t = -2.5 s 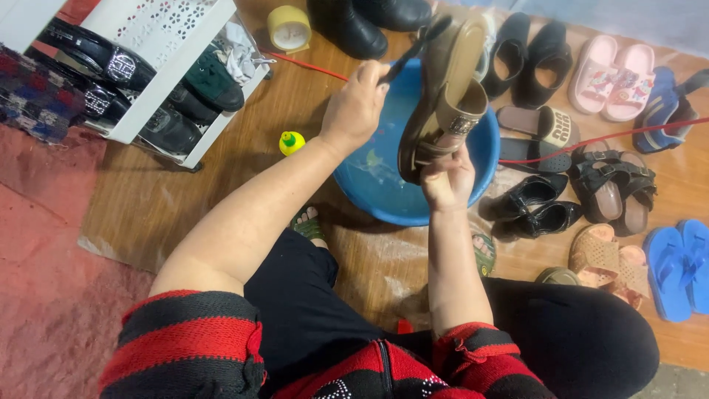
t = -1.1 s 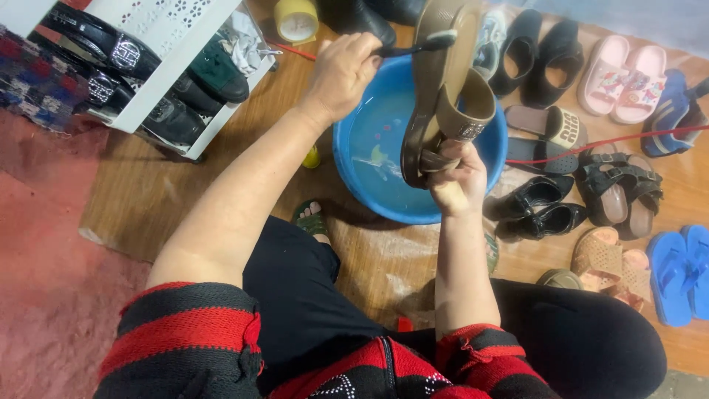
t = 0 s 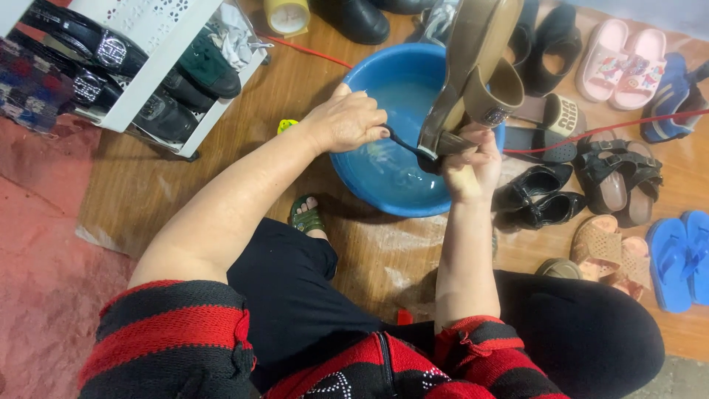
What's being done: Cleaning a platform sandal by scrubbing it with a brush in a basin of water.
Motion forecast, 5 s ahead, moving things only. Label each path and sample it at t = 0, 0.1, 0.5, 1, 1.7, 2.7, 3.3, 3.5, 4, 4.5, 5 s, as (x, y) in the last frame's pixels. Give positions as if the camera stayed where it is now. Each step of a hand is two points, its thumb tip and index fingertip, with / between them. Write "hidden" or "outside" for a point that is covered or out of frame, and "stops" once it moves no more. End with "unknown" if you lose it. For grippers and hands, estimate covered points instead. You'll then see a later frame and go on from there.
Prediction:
tan platform sandal: (472, 80) (474, 79) (473, 81) (491, 77) (448, 78) (452, 72) (478, 67) (481, 66) (465, 65) (438, 75) (445, 80)
black toothbrush-style brush: (405, 144) (406, 145) (396, 168) (373, 167) (419, 58) (410, 80) (410, 139) (411, 129) (382, 114) (380, 46) (374, 31)
left hand: (390, 134)/(373, 126) (389, 138)/(375, 127) (384, 152)/(371, 147) (364, 158)/(357, 164) (395, 58)/(371, 71) (391, 75)/(363, 90) (396, 127)/(371, 128) (398, 120)/(370, 120) (365, 100)/(347, 102) (353, 52)/(334, 73) (353, 42)/(338, 78)
right hand: (489, 127)/(494, 121) (490, 128)/(493, 122) (490, 124)/(492, 119) (505, 121)/(508, 111) (472, 121)/(470, 113) (472, 115)/(470, 115) (494, 110)/(495, 113) (496, 110)/(497, 111) (483, 116)/(482, 112) (468, 117)/(461, 104) (463, 122)/(457, 112)

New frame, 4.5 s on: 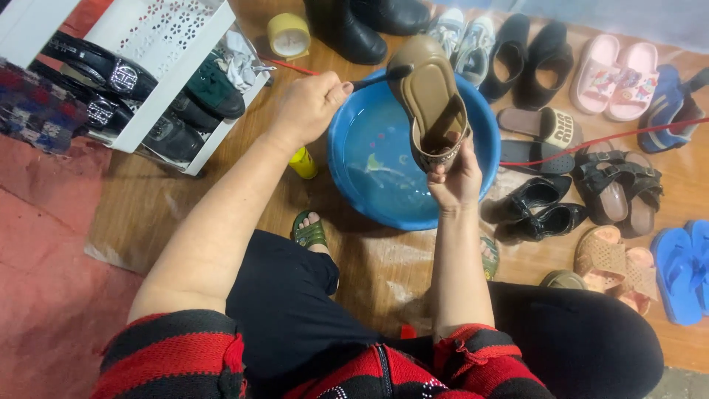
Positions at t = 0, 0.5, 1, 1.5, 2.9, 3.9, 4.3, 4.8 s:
black toothbrush-style brush: (374, 79) (369, 64) (405, 84) (362, 66) (365, 62) (399, 86) (362, 68) (388, 68)
left hand: (348, 85)/(331, 104) (349, 75)/(336, 108) (383, 97)/(368, 114) (346, 78)/(345, 114) (347, 75)/(351, 112) (378, 96)/(362, 112) (346, 81)/(343, 108) (369, 84)/(357, 108)
right hand: (462, 141)/(455, 128) (458, 145)/(452, 136) (430, 148)/(431, 130) (444, 150)/(438, 129) (446, 149)/(440, 130) (428, 150)/(428, 130) (434, 151)/(433, 130) (439, 150)/(437, 128)

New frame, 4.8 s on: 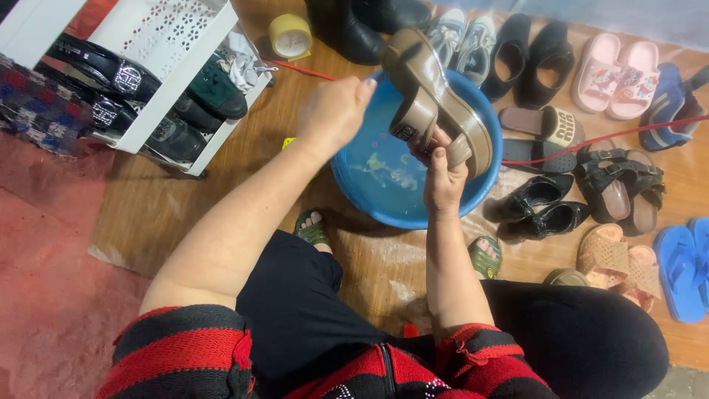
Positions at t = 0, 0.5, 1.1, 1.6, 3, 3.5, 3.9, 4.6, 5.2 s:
tan platform sandal: (438, 104) (445, 109) (442, 108) (441, 111) (429, 111) (402, 119) (377, 94) (353, 89) (364, 98)
black toothbrush-style brush: (390, 65) (434, 121) (418, 100) (429, 119) (451, 158) (435, 173) (468, 154) (418, 186) (402, 113)
left hand: (371, 81)/(358, 105) (410, 126)/(392, 140) (395, 110)/(377, 123) (404, 123)/(388, 138) (422, 182)/(417, 172) (406, 122)/(408, 125) (402, 112)/(410, 107) (386, 113)/(393, 104) (398, 129)/(404, 117)
right hand: (441, 147)/(438, 126) (432, 147)/(437, 127) (427, 147)/(433, 124) (423, 147)/(430, 126) (437, 143)/(429, 130) (413, 162)/(404, 154) (457, 143)/(453, 125) (426, 197)/(419, 191) (411, 142)/(411, 119)

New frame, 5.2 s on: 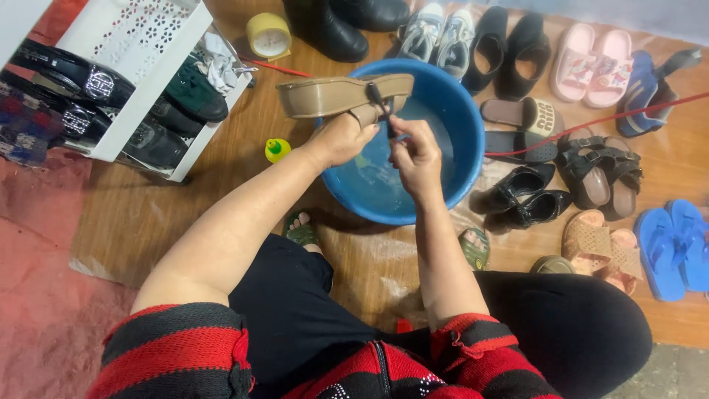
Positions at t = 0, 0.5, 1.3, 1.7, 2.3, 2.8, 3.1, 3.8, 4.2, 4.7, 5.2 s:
tan platform sandal: (346, 96) (347, 94) (341, 88) (339, 90) (341, 91) (346, 99) (344, 99) (365, 118) (360, 113) (371, 120) (366, 126)
black toothbrush-style brush: (384, 110) (397, 108) (420, 130) (416, 125) (394, 111) (357, 120) (396, 110) (386, 107) (396, 112) (397, 114) (396, 121)
left hand: (381, 126)/(388, 113) (379, 127)/(391, 120) (372, 121)/(385, 125) (368, 126)/(380, 129) (372, 134)/(385, 135) (376, 130)/(389, 134) (374, 130)/(380, 130) (367, 165)/(359, 168) (373, 159)/(354, 164) (361, 169)/(345, 167) (371, 174)/(346, 171)
right hand: (396, 139)/(394, 116) (407, 135)/(406, 115) (422, 137)/(424, 119) (420, 137)/(420, 117) (405, 137)/(403, 115) (373, 149)/(365, 129) (403, 138)/(401, 117) (399, 138)/(395, 118) (411, 137)/(404, 119) (407, 138)/(401, 120) (410, 130)/(404, 120)

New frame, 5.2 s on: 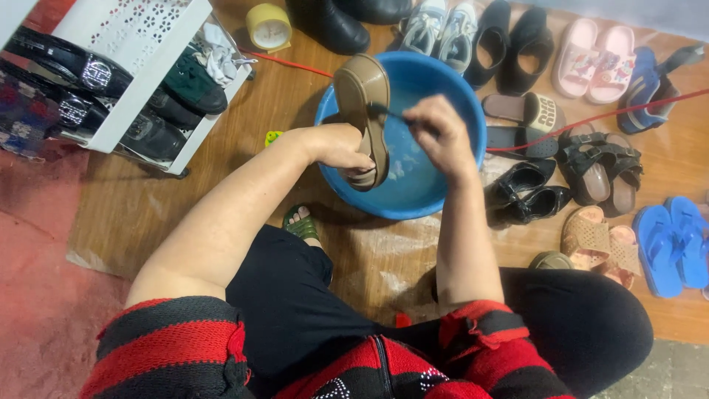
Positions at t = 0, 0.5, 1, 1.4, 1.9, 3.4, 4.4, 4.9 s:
tan platform sandal: (364, 120) (366, 117) (370, 89) (370, 130) (391, 127) (376, 127) stops
black toothbrush-style brush: (395, 114) (395, 125) (421, 125) (458, 116) (409, 128) (410, 121) (449, 105) (428, 110)
left hand: (370, 167)/(344, 165) (376, 164)/(344, 178) (385, 141)/(367, 147) (408, 138)/(408, 148) (430, 146)/(433, 132) (408, 149)/(421, 136) (408, 138)/(415, 114) (387, 134)/(393, 117)
right hand: (409, 124)/(403, 114) (422, 125)/(412, 120) (454, 117)/(440, 116) (486, 135)/(474, 113) (433, 147)/(417, 132) (439, 138)/(422, 129) (460, 129)/(450, 107) (456, 129)/(438, 117)

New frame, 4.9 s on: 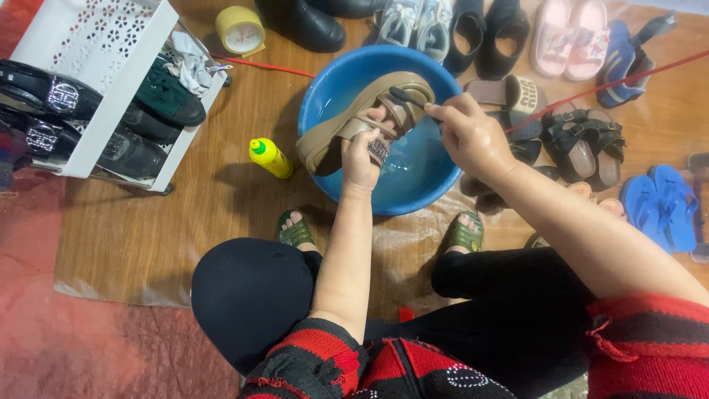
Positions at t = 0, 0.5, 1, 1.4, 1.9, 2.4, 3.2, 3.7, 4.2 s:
tan platform sandal: (363, 123) (374, 127) (385, 126) (377, 115) (396, 116) (390, 113) (380, 110) (376, 117) (386, 126)
black toothbrush-style brush: (418, 102) (423, 99) (419, 111) (422, 113) (425, 108) (430, 114) (416, 118) (415, 118) (413, 129)
left hand: (378, 130)/(381, 112) (358, 118)/(378, 97) (332, 110)/(372, 104) (307, 121)/(350, 103) (331, 122)/(374, 108) (340, 125)/(372, 105) (318, 122)/(366, 88) (398, 128)/(381, 87) (414, 156)/(420, 100)
right hand: (448, 121)/(430, 109) (451, 115)/(435, 105) (451, 123)/(431, 115) (456, 128)/(437, 118) (446, 130)/(431, 108) (433, 140)/(428, 116) (439, 143)/(422, 116) (443, 140)/(423, 116) (453, 131)/(427, 124)

